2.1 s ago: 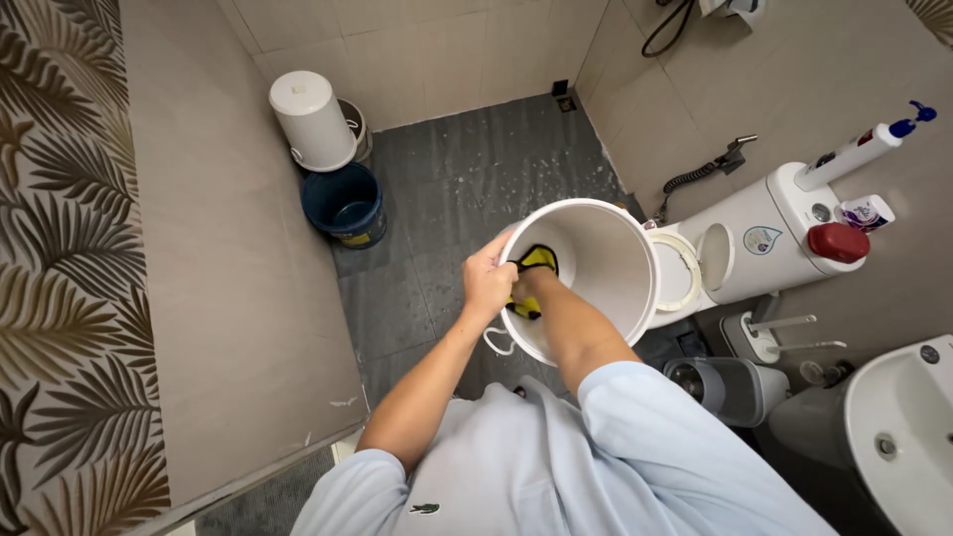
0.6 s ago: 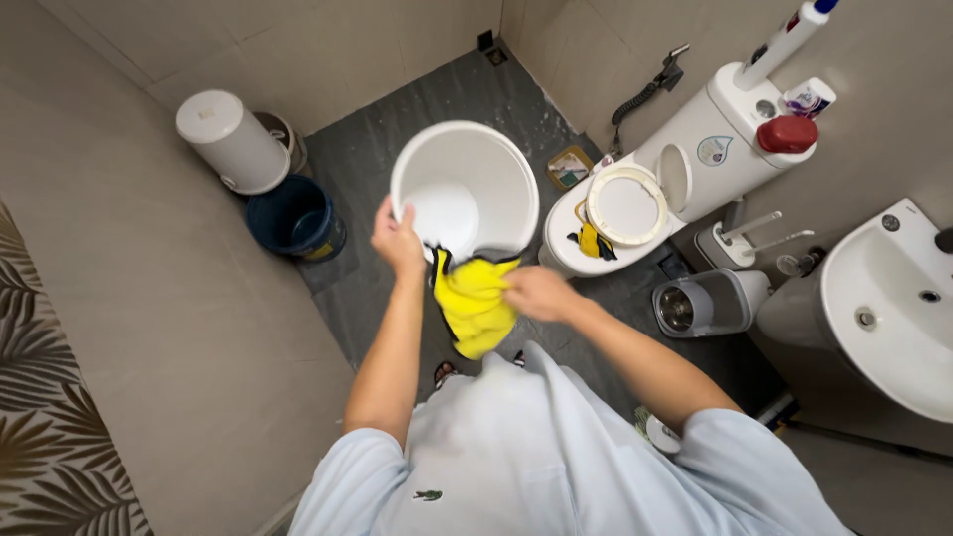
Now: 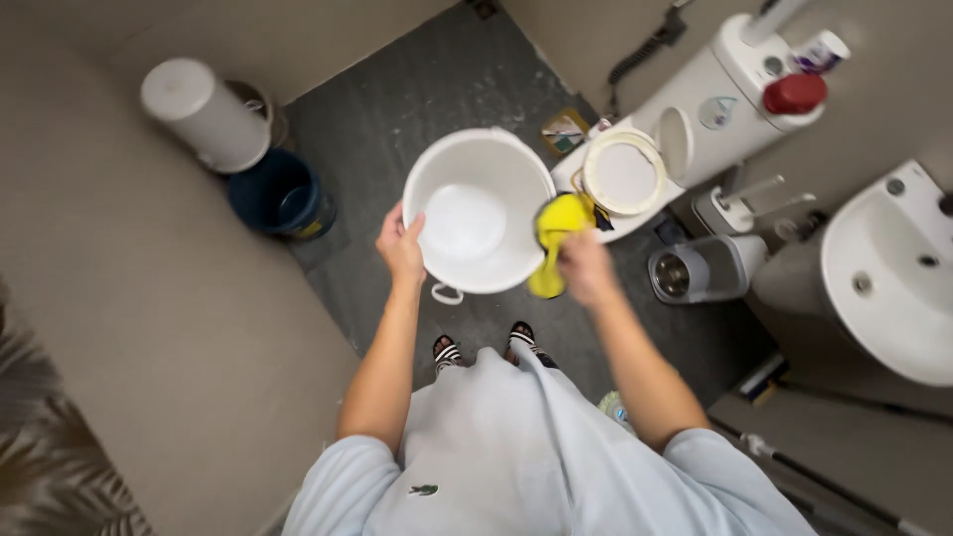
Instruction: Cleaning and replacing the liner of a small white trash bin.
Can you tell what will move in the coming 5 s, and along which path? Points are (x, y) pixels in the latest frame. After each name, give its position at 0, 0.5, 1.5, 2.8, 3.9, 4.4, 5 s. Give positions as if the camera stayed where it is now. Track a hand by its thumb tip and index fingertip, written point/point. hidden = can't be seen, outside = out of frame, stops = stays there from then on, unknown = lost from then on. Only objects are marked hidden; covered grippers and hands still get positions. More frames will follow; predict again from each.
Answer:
small white trash bin: (478, 210) (530, 243) (510, 206) (407, 220) outside outside outside
cream bin rim ring: (622, 174) (622, 174) (634, 184) (495, 271) (376, 517) outside outside
yellow cloth with black trim: (560, 238) (563, 292) (619, 266) (562, 282) (399, 432) outside outside
left hand: (421, 216)/(408, 201) (480, 258)/(470, 262) (513, 249)/(509, 249) (433, 274)/(426, 270) outside outside outside
right hand: (571, 236)/(568, 219) (556, 285)/(569, 267) (628, 249)/(627, 250) (544, 262)/(543, 272) (370, 454)/(368, 438) outside outside

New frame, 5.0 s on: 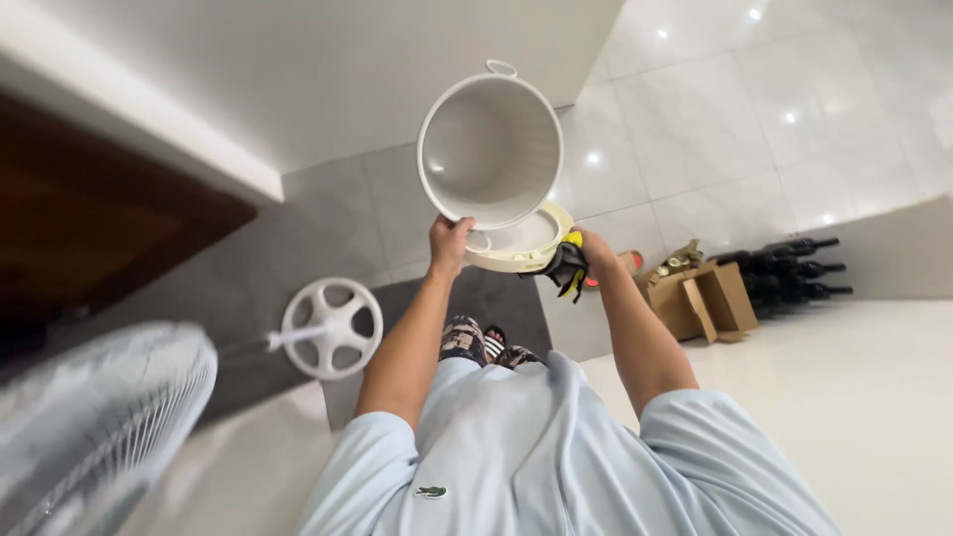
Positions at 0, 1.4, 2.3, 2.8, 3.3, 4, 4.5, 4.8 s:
small white trash bin: (490, 152) (803, 29) outside outside outside outside outside outside
cream bin rim ring: (518, 238) (736, 68) outside outside outside outside outside outside
yellow cloth with black trim: (566, 264) outside outside outside outside outside outside outside
left hand: (472, 217)/(468, 210) (758, 11)/(746, 12) outside outside outside outside outside outside
right hand: (568, 230)/(559, 232) outside outside outside outside outside outside outside

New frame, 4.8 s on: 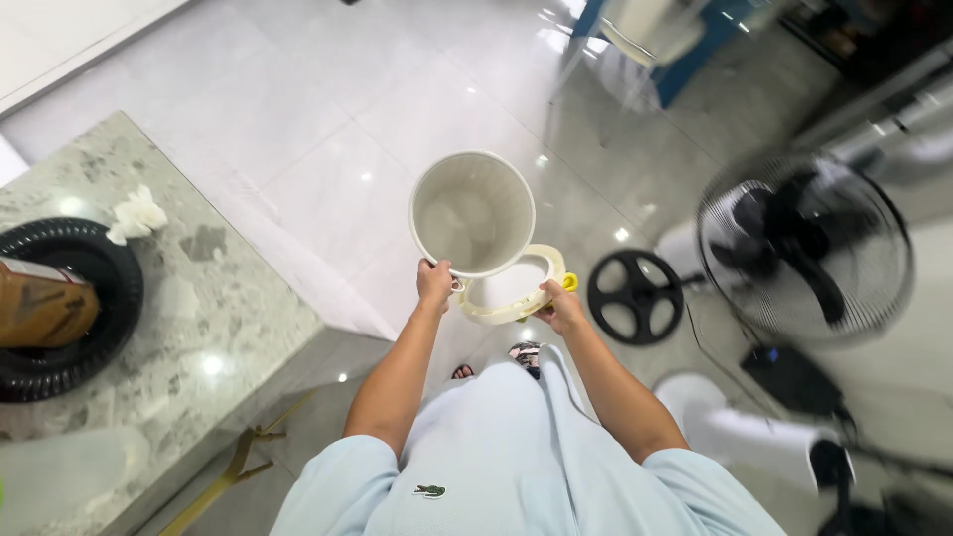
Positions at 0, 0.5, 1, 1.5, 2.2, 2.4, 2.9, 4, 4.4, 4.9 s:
small white trash bin: (472, 214) (380, 115) (248, 69) (120, 69) (73, 126) (67, 131) (106, 129) (184, 190) (166, 183) (166, 183)
cream bin rim ring: (511, 284) (479, 117) (337, 34) (196, 19) outside outside (45, 154) (160, 224) stops
yellow cloth with black trim: (567, 284) (522, 91) outside outside outside outside outside (113, 210) (103, 179) (103, 179)
left hand: (448, 261)/(445, 261) (380, 168)/(387, 178) (270, 122)/(284, 130) (195, 126)/(203, 134) (158, 141)/(175, 148) (151, 141)/(171, 149) (163, 126)/(172, 127) (240, 191)/(247, 196) (220, 202)/(238, 211) (59, 252)/(57, 262)
right hand: (543, 282)/(544, 282) (501, 115)/(504, 105) (360, 22)/(358, 17) outside outside outside (14, 149)/(10, 165) (146, 271)/(146, 273) (133, 257)/(129, 266) (94, 256)/(90, 273)

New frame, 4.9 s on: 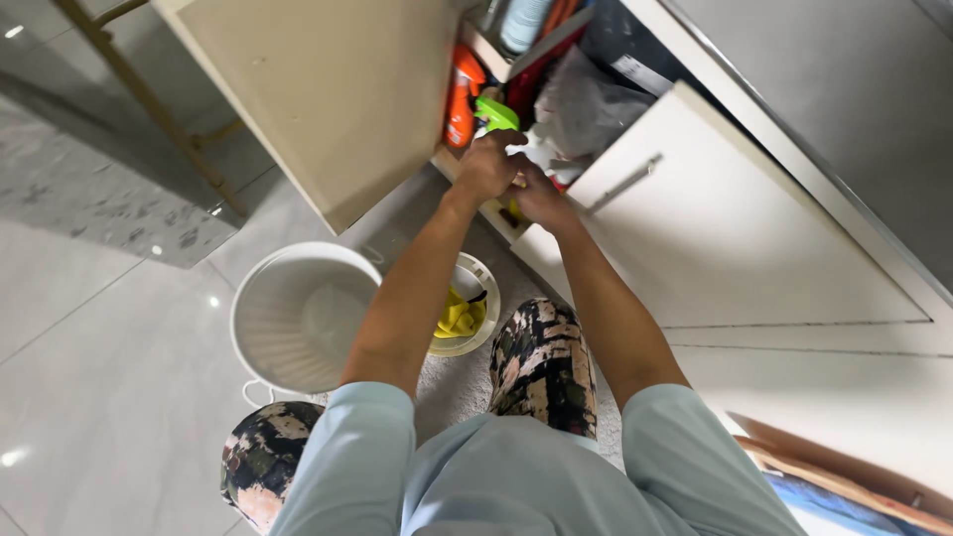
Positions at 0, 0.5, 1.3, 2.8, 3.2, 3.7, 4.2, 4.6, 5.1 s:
translucent white plastic bag: hidden hidden hidden (454, 178) (401, 199) (344, 207) (399, 183) (436, 181) (446, 137)
translucent white plastic bag: hidden hidden hidden (528, 168) (463, 180) (482, 157) (484, 125) (507, 161) (534, 154)
left hand: (520, 159)/(522, 142) (513, 147)/(508, 129) (483, 171)/(477, 156) (440, 173)/(441, 178) (417, 199)/(427, 192) (293, 176)/(303, 185) (477, 168)/(456, 145) (464, 176)/(454, 134) (536, 126)/(550, 110)
right hand: (503, 194)/(505, 166) (530, 124)/(558, 101) (554, 101)/(560, 100) (495, 220)/(508, 215) (442, 208)/(445, 183) (508, 148)/(509, 139) (503, 148)/(513, 129) (506, 159)/(509, 136) (532, 174)/(539, 156)

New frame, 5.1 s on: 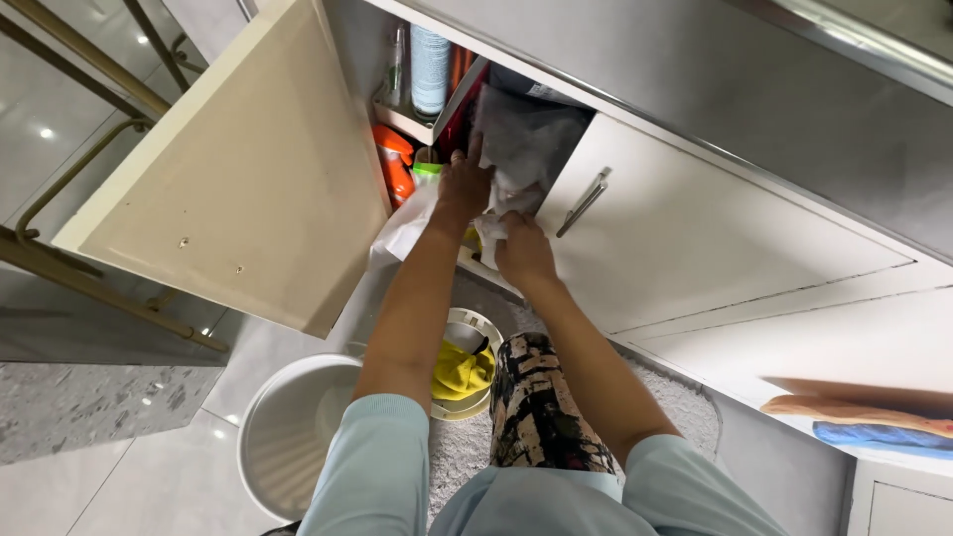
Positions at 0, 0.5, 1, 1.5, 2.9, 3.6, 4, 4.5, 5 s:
translucent white plastic bag: (407, 228) (457, 218) (460, 215) (464, 218) (458, 225) (415, 236) (328, 349) (254, 430) (296, 415)
translucent white plastic bag: (499, 223) (497, 163) hidden hidden hidden hidden hidden hidden hidden
left hand: (490, 188)/(497, 169) (481, 164)/(490, 136) (483, 177)/(502, 154) (481, 169)/(491, 143) (475, 184)/(494, 147) (406, 211)/(396, 178) (204, 395)/(198, 362) (183, 491)/(183, 481) (216, 510)/(199, 517)
right hand: (504, 242)/(504, 223) (495, 162)/(501, 146) (511, 133)/(511, 136) (503, 157)/(512, 144) (511, 115)/(502, 119) (417, 211)/(423, 176) (342, 322)/(340, 321) (303, 360)/(290, 355) (361, 329)/(314, 296)

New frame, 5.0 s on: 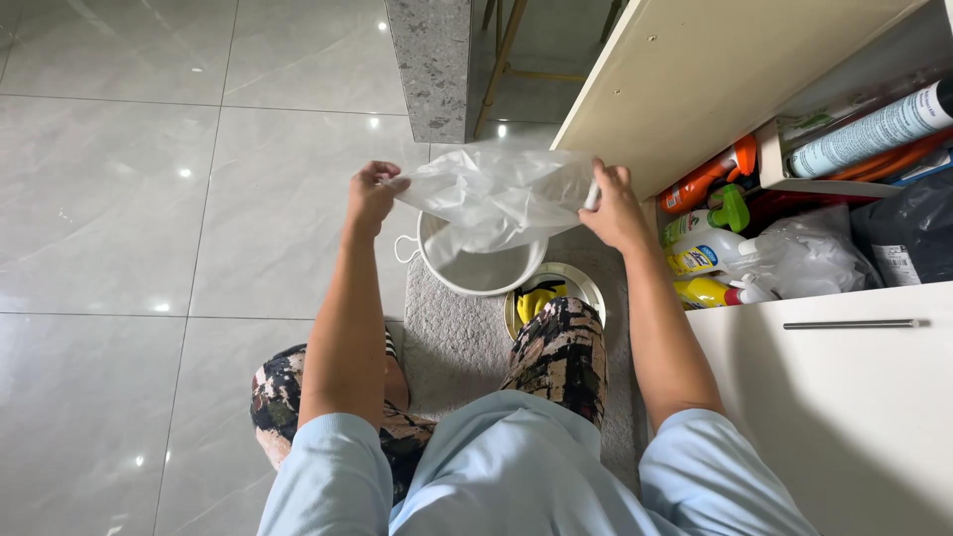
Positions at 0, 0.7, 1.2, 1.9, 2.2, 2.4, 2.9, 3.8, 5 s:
translucent white plastic bag: (494, 197) (518, 204) (509, 233) (500, 246) (499, 246) (498, 250) (510, 244) (500, 251) (502, 265)
left hand: (410, 179)/(400, 171) (454, 239)/(462, 172) (454, 241)/(469, 195) (505, 208)/(505, 179) (496, 167)/(492, 163) (484, 170)/(470, 165) (498, 160)/(478, 173) (444, 203)/(432, 218) (447, 214)/(456, 224)
right hand: (583, 209)/(595, 158) (519, 216)/(513, 217) (460, 223)/(459, 223) (495, 254)/(490, 244) (498, 310)/(496, 306) (531, 335)/(533, 330) (567, 285)/(578, 283) (524, 323)/(531, 296) (449, 306)/(450, 294)

